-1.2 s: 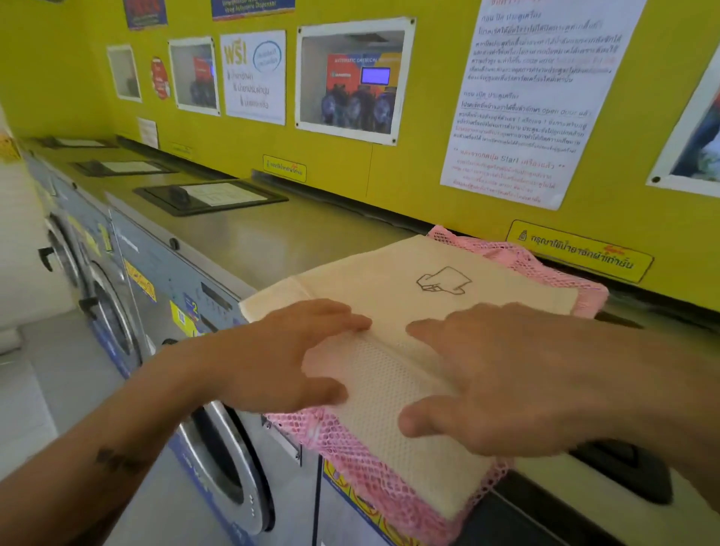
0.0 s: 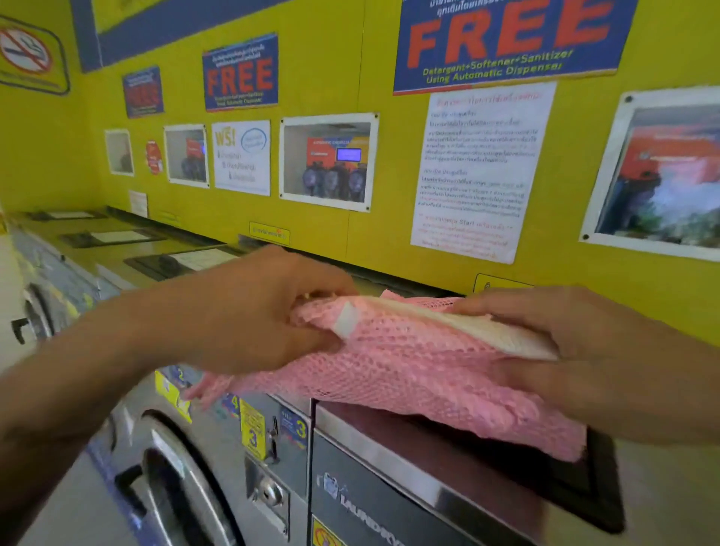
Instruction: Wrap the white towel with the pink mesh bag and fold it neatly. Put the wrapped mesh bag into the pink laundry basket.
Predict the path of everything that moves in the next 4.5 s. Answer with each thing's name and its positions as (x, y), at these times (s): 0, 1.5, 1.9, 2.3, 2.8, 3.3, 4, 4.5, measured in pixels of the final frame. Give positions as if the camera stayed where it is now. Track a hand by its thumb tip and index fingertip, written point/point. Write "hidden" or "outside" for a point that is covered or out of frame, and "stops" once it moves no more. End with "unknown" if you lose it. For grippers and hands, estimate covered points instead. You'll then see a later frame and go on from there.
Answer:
white folded towel: (472, 326) (518, 380) (445, 399) (447, 447) outside outside outside hidden
pink mesh bag: (405, 366) (443, 344) (425, 358) (400, 387) outside outside outside outside
left hand: (343, 342)/(355, 320) (384, 314)/(370, 305) (388, 322)/(356, 289) (334, 371)/(332, 297) outside outside outside outside
right hand: (473, 374)/(432, 313) (468, 323)/(464, 303) (451, 338)/(440, 300) (416, 368)/(387, 302) (224, 470)/(159, 368) outside outside outside

